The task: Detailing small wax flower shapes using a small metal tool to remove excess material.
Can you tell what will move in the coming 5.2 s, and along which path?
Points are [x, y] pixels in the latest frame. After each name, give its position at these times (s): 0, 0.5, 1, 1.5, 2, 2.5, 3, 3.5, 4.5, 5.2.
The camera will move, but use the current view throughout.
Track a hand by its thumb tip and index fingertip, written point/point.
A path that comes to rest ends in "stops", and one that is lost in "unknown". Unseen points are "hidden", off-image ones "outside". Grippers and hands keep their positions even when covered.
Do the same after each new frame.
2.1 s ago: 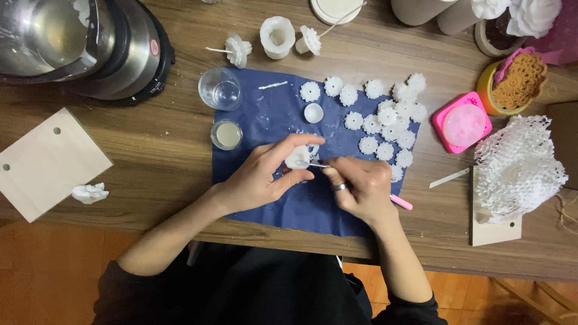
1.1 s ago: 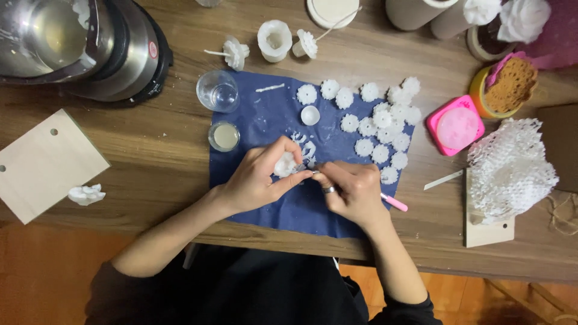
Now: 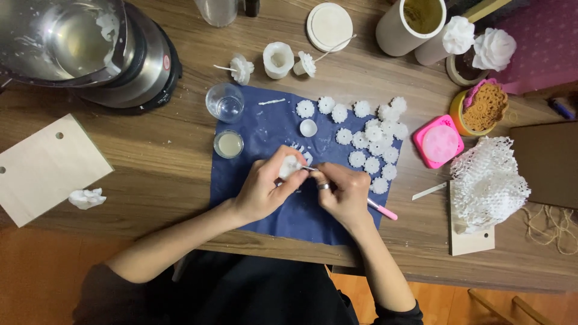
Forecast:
left hand: [305, 171]/[304, 167] [290, 154]/[303, 158] [298, 159]/[300, 170] [298, 160]/[296, 175] [299, 168]/[300, 175] [302, 173]/[302, 176] [303, 165]/[295, 178] [301, 166]/[304, 168] [287, 153]/[304, 148] [293, 157]/[306, 165]
right hand: [310, 168]/[312, 175] [314, 170]/[318, 177] [316, 169]/[319, 179] [318, 170]/[321, 178] [315, 172]/[313, 180] [305, 179]/[302, 182] [327, 175]/[324, 176] [322, 175]/[326, 181] [320, 173]/[318, 180] [321, 175]/[319, 181]

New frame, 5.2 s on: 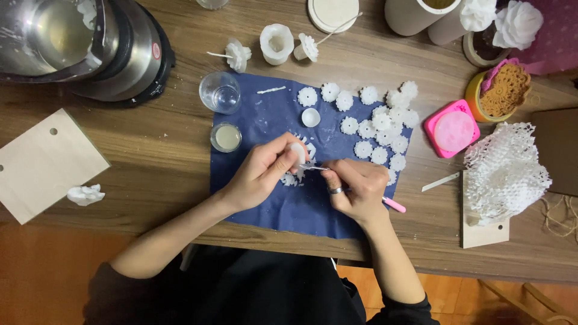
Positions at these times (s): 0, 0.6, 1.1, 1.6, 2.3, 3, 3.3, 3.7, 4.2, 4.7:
white wax piece: [295, 154] [297, 160] [300, 166] [303, 169] [305, 175] [305, 178] [305, 179] [305, 180] [306, 181] [308, 176]
left hand: [294, 151]/[308, 158] [295, 154]/[304, 168] [298, 157]/[302, 176] [303, 161]/[304, 179] [305, 167]/[305, 189] [302, 173]/[324, 166] [301, 174]/[324, 165] [302, 175]/[325, 167] [304, 175]/[315, 184] [310, 165]/[303, 190]
right hand: [324, 169]/[323, 175] [319, 171]/[324, 179] [319, 170]/[323, 176] [320, 169]/[323, 175] [320, 173]/[323, 179] [319, 174]/[322, 179] [318, 174]/[321, 179] [319, 174]/[322, 180] [317, 173]/[321, 181] [327, 167]/[318, 156]

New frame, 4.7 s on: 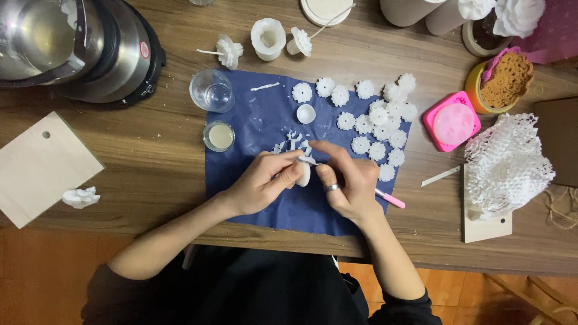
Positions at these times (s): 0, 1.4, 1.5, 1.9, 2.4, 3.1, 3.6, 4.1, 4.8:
white wax piece: [303, 173] [303, 190] [304, 185] [288, 165] [279, 150] [286, 153] [291, 151] [293, 156] [294, 159]
small metal carving tool: [315, 164] [316, 182] [317, 176] [333, 158] [309, 164] [309, 166] stops
left hand: [304, 162]/[298, 187] [305, 182]/[290, 206] [306, 180]/[299, 199] [290, 161]/[299, 160] [289, 150]/[291, 144] [289, 148]/[296, 167] [290, 150]/[298, 164] [290, 153]/[290, 177] [292, 154]/[288, 179]
right hand: [322, 164]/[313, 152] [318, 180]/[303, 174] [320, 175]/[304, 169] [331, 160]/[317, 138] [316, 168]/[299, 141] [316, 167]/[301, 144] [313, 169]/[310, 170] [310, 172]/[309, 177] [311, 170]/[309, 176]

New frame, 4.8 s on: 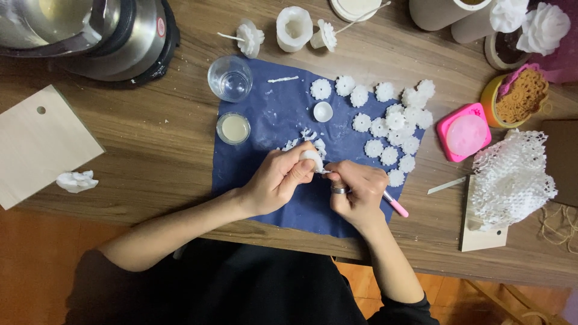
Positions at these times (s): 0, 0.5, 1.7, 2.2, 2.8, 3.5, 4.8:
white wax piece: [312, 160] [315, 164] [315, 161] [314, 159] [315, 144] [320, 157] [313, 148]
small metal carving tool: [327, 172] [328, 172] [332, 179] [326, 165] [325, 160] [333, 170] [337, 173]
left hand: [312, 154]/[304, 179] [315, 162]/[306, 182] [317, 164]/[318, 183] [312, 155]/[327, 150] [307, 146]/[324, 128] [316, 161]/[326, 164] [313, 150]/[311, 161]
right hand: [330, 173]/[324, 177] [330, 170]/[323, 180] [337, 182]/[325, 178] [335, 167]/[323, 172] [333, 164]/[319, 162] [340, 172]/[329, 176] [341, 175]/[334, 182]

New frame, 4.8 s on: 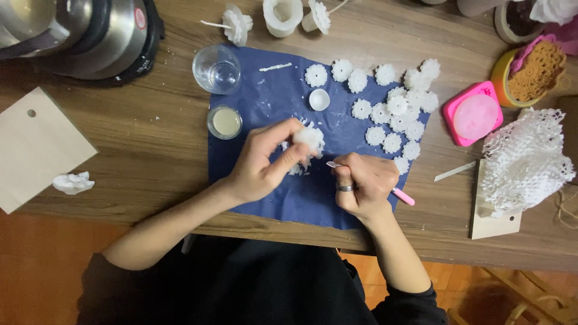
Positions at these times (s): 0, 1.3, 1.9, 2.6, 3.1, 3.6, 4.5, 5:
white wax piece: [308, 140] [313, 159] [315, 167] [319, 169] [321, 163] [314, 159] [317, 149] [303, 134]
small metal carving tool: [335, 165] [326, 172] [329, 173] [330, 170] [332, 159] [351, 138] [329, 173] [326, 153]
left hand: [307, 142]/[307, 154] [313, 156]/[314, 176] [319, 166]/[319, 184] [323, 169]/[324, 187] [330, 163]/[326, 182] [322, 160]/[319, 181] [315, 149]/[324, 154] [303, 141]/[303, 96]
right hand: [339, 167]/[333, 175] [329, 174]/[319, 173] [332, 173]/[321, 176] [334, 173]/[328, 170] [327, 165]/[332, 163] [359, 143]/[347, 141] [323, 167]/[325, 178] [338, 156]/[330, 164]

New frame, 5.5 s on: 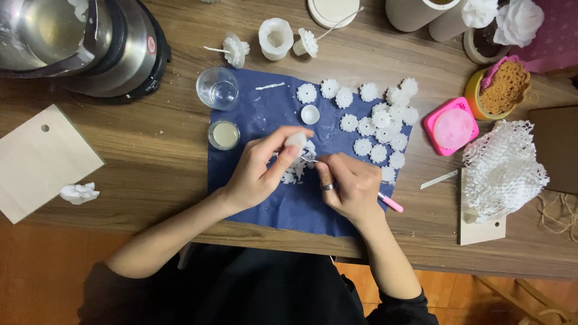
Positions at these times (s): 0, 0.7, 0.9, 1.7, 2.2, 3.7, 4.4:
white wax piece: [295, 143] [300, 154] [300, 154] [299, 154] [299, 157] [311, 171] hidden
small metal carving tool: [312, 161] [312, 162] [312, 161] [326, 157] [312, 161] [339, 135] [338, 136]
left hand: [295, 146]/[309, 139] [295, 148]/[292, 167] [296, 147]/[290, 169] [292, 151]/[293, 169] [295, 155]/[296, 172] [308, 176]/[306, 179] [304, 135]/[296, 132]
right hand: [319, 162]/[318, 171] [318, 159]/[324, 172] [319, 158]/[322, 168] [332, 157]/[332, 165] [317, 160]/[321, 169] [345, 135]/[340, 135] [336, 135]/[335, 132]

